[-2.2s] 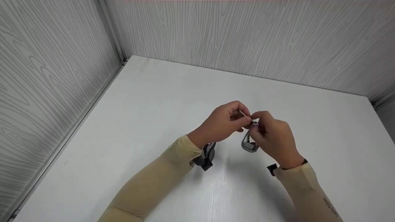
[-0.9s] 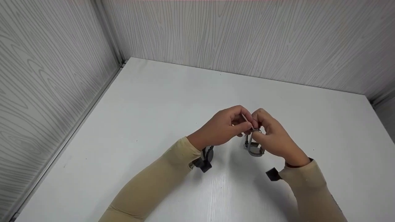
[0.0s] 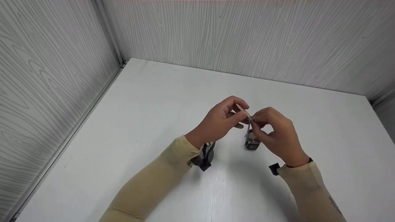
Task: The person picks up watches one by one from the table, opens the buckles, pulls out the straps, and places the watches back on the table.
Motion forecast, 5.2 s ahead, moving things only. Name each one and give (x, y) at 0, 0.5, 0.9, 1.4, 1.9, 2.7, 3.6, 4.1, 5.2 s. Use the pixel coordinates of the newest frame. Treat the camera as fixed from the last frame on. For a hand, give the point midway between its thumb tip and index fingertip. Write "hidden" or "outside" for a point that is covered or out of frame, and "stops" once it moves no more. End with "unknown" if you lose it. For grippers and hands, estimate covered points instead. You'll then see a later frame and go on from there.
gray strap watch: (252, 136) (252, 137) (253, 135) (247, 134) (248, 134) (250, 136) (243, 144) (235, 158) (235, 158)
left hand: (246, 108) (250, 115) (252, 118) (247, 118) (245, 118) (245, 124) (232, 122) (225, 136) (232, 112)
right hand: (251, 120) (253, 117) (254, 115) (248, 121) (251, 119) (256, 112) (248, 123) (237, 137) (251, 123)

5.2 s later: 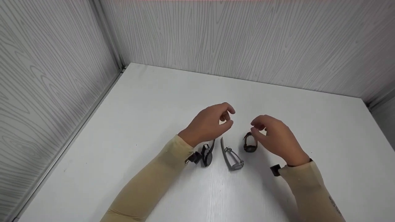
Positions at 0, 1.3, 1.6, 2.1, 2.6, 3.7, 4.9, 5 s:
dark brown strap watch: (250, 143) (250, 143) (249, 142) (253, 136) (251, 124) (240, 132) (238, 136) (238, 136)
left hand: (229, 115) (224, 123) (224, 123) (224, 123) (231, 120) (238, 125) stops
right hand: (249, 125) (254, 140) (254, 140) (257, 134) (258, 123) (253, 121) (245, 123) (244, 124)

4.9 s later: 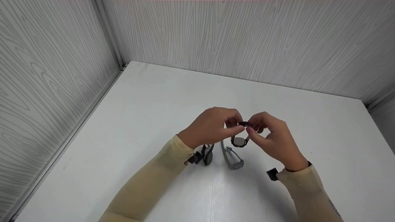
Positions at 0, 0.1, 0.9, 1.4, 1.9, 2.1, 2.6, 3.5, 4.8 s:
dark brown strap watch: (240, 136) (240, 136) (239, 136) (242, 137) (241, 139) (238, 141) (238, 148) (236, 147) (238, 142)
left hand: (239, 125) (239, 125) (241, 125) (243, 128) (243, 128) (243, 132) (241, 137) (243, 140) (245, 128)
right hand: (246, 123) (246, 123) (243, 123) (246, 124) (247, 125) (246, 129) (246, 137) (247, 141) (251, 126)

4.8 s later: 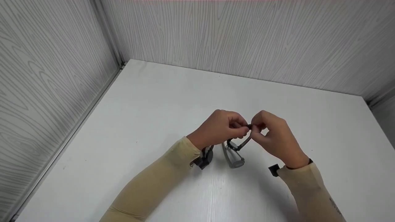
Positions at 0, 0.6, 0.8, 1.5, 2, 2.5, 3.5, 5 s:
right hand: (252, 125) (246, 123) (246, 124) (244, 121) (245, 126) (247, 118) (250, 116) (243, 129)

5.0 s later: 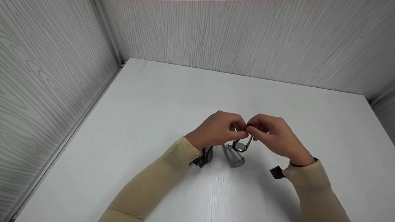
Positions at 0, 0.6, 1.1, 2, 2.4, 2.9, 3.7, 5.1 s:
left hand: (244, 130) (246, 122) (243, 122) (244, 125) (246, 126) (245, 126) (243, 122) (242, 126)
right hand: (244, 127) (246, 118) (244, 119) (247, 117) (246, 118) (245, 121) (248, 116) (245, 118)

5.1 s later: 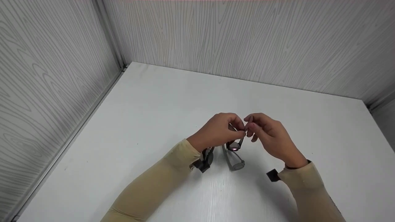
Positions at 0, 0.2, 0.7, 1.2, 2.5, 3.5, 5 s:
dark brown strap watch: (235, 142) (235, 141) (233, 143) (236, 140) (239, 131) stops
left hand: (241, 129) (241, 129) (241, 129) (243, 121) (242, 113) (245, 114) (241, 110)

